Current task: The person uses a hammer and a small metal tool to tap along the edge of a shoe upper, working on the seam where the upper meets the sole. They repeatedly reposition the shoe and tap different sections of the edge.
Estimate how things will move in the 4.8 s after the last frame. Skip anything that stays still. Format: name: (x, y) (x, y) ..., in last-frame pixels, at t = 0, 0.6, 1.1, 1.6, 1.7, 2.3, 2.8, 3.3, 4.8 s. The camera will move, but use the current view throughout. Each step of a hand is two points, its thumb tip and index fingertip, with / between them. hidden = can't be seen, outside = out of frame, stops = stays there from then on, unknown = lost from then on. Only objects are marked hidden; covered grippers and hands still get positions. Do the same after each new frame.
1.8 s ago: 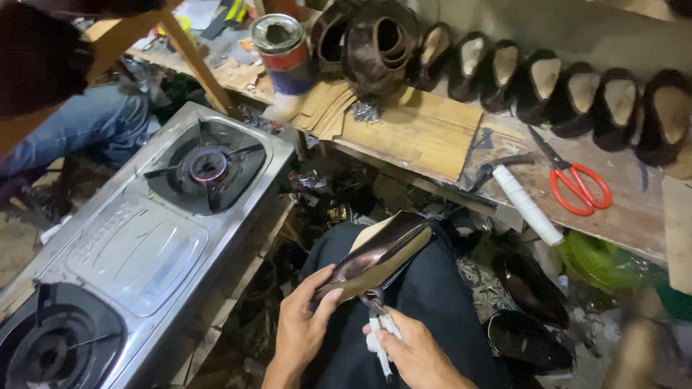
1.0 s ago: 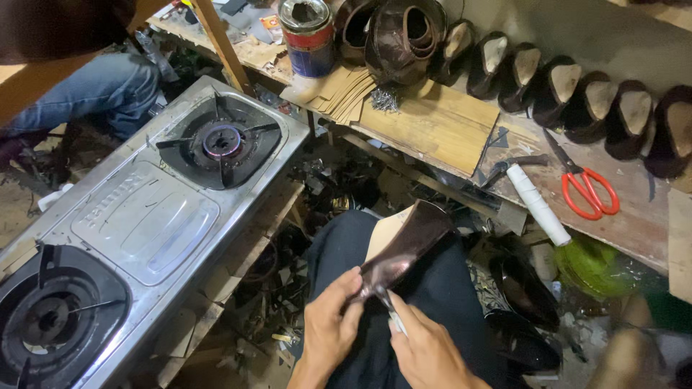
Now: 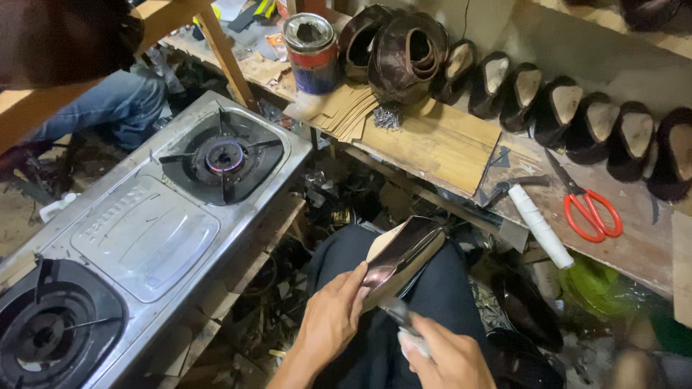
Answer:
brown shoe on a last: (398, 261) (394, 264) (426, 326) (392, 296) (388, 290) (240, 152) (270, 195) (391, 313) (444, 343)
metal pincers with white-wrapped handles: (409, 333) (400, 317) (499, 303) (455, 358) (454, 351) (290, 165) (333, 184) (468, 321) (477, 315)
left hand: (364, 292)/(363, 264) (366, 301)/(355, 263) (354, 326)/(357, 278) (342, 281)/(349, 264) (336, 277)/(345, 260) (339, 278)/(347, 261) (268, 265)/(278, 236) (401, 303)/(386, 264) (451, 304)/(448, 275)
right hand: (408, 340)/(407, 321) (398, 318)/(405, 318) (489, 327)/(472, 306) (433, 345)/(451, 322) (427, 337)/(448, 315) (280, 173)/(280, 145) (317, 206)/(326, 170) (462, 337)/(452, 327) (497, 340)/(477, 294)

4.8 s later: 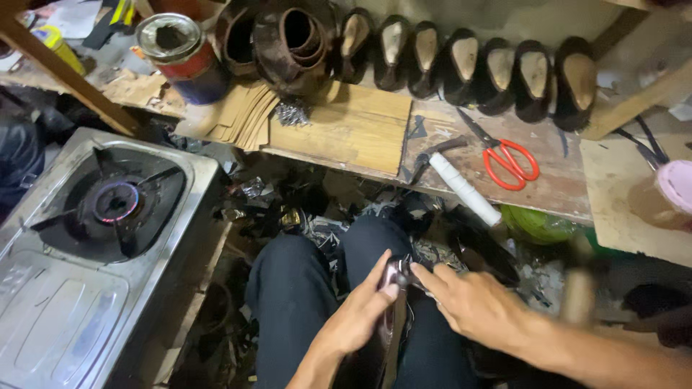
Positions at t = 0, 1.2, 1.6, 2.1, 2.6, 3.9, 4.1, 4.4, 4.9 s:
brown shoe on a last: (393, 324) (393, 322) (395, 326) (393, 327) (394, 335) (382, 362) (383, 365) (381, 361) (357, 313)
metal pincers with white-wrapped handles: (419, 285) (425, 290) (411, 303) (415, 307) (433, 331) (407, 349) (418, 349) (414, 332) (376, 193)
left hand: (390, 285)/(385, 254) (393, 276)/(385, 256) (385, 279)/(383, 259) (383, 283)/(387, 260) (390, 303)/(382, 276) (370, 311)/(374, 286) (371, 318)/(370, 289) (368, 316)/(364, 285) (331, 268)/(332, 252)
right hand: (442, 304)/(416, 265) (435, 310)/(414, 277) (413, 314)/(408, 277) (418, 319)/(411, 280) (437, 342)/(437, 341) (404, 362)/(391, 332) (413, 361)/(421, 361) (420, 349)/(406, 337) (372, 202)/(381, 199)

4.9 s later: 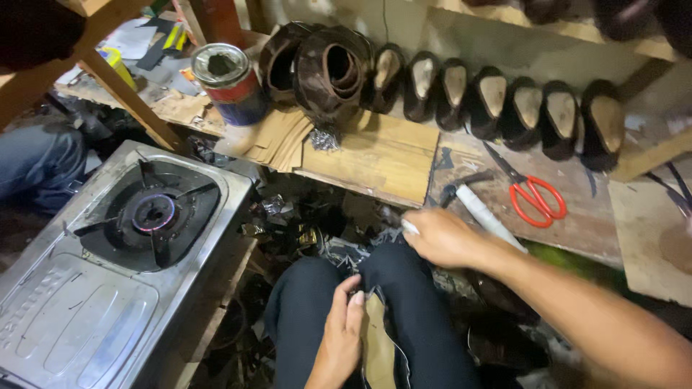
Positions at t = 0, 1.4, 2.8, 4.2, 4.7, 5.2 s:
brown shoe on a last: (381, 346) (377, 340) (371, 334) (360, 345) stops
metal pincers with white-wrapped handles: (409, 226) (391, 160) (391, 160) (391, 160) (391, 160) (383, 157)
hammer with white-wrapped handle: (480, 211) (422, 306) (493, 349) (468, 190) (457, 187) (478, 193)
left hand: (357, 297)/(358, 280) (369, 299)/(370, 287) (329, 274)/(371, 276) outside/(431, 361) unknown
right hand: (401, 234)/(410, 231) (425, 304)/(424, 286) (468, 368)/(437, 319) (458, 206)/(467, 176) (432, 188)/(436, 163) (375, 165)/(380, 145)

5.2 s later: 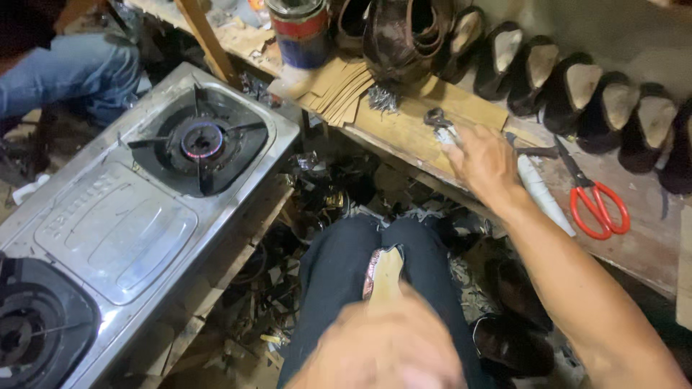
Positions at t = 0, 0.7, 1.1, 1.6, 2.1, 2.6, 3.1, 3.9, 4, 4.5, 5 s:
brown shoe on a last: (384, 283) (394, 334) (425, 343) (452, 371) (420, 349) (387, 309) (377, 325) (394, 330) (391, 329) (393, 337) (397, 342)
metal pincers with white-wrapped handles: (447, 135) (473, 298) (476, 375) (509, 386) (464, 358) (413, 294) (405, 331) (438, 329) (423, 326) (425, 369) outside
left hand: (437, 322)/(437, 278) (402, 305)/(402, 286) (432, 345)/(434, 315) (459, 375)/(455, 337) (434, 352)/(427, 314) (361, 295)/(365, 245) (360, 309)/(379, 282) (386, 338)/(391, 286) (379, 327)/(389, 281) (376, 338)/(384, 294) (381, 349)/(385, 299)
right hand: (440, 142)/(449, 121) (481, 298)/(470, 274) outside outside (465, 374)/(451, 339) (433, 322)/(414, 268) (415, 355)/(403, 302) (454, 349)/(424, 296) (434, 339)/(416, 290) outside outside

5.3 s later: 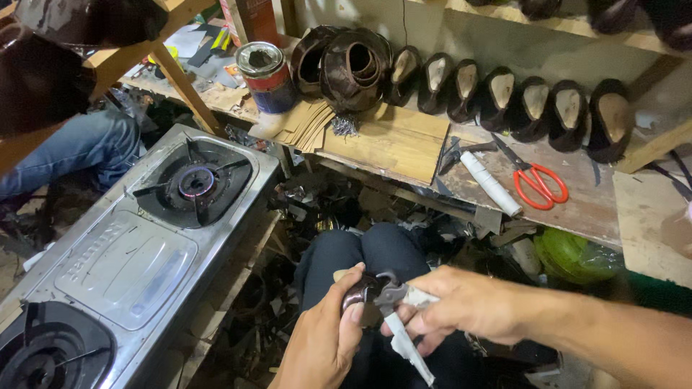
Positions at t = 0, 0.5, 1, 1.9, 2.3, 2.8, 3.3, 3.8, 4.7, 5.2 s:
metal pincers with white-wrapped handles: (402, 316) (425, 316) (405, 301) (389, 324) (408, 346) (409, 330) (390, 281) (382, 290) (400, 337) (417, 327)
left hand: (356, 308)/(357, 271) (377, 317)/(370, 273) (355, 301)/(360, 259) (352, 296)/(357, 269) (354, 307)/(351, 276) (360, 322)/(354, 283) (350, 305)/(352, 272) (352, 302)/(352, 270) (351, 319)/(349, 285) (364, 322)/(356, 282)
right hand: (416, 328)/(391, 329) (444, 328)/(411, 316) (419, 308)/(389, 270) (396, 332)/(380, 283) (415, 362)/(394, 356) (424, 346)/(399, 350) (378, 298)/(376, 258) (384, 283)/(383, 239) (411, 347)/(386, 352) (430, 341)/(415, 335)

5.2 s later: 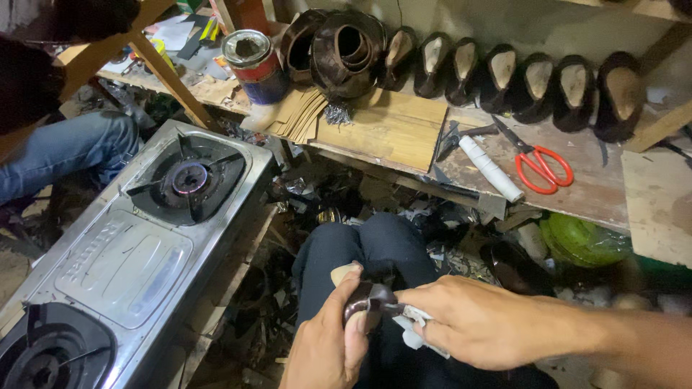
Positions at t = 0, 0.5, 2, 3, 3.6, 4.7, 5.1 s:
metal pincers with white-wrapped handles: (411, 320) (405, 308) (388, 339) (388, 367) (379, 370) stops
left hand: (358, 315)/(350, 275) (353, 309)/(354, 260) (345, 312)/(347, 284) (344, 329)/(344, 300) (333, 340)/(335, 309) stops
right hand: (425, 334)/(410, 328) (416, 318)/(386, 275) (396, 345)/(380, 291) (394, 370)/(379, 320) outside (377, 376)/(366, 341) (385, 383)/(380, 384)

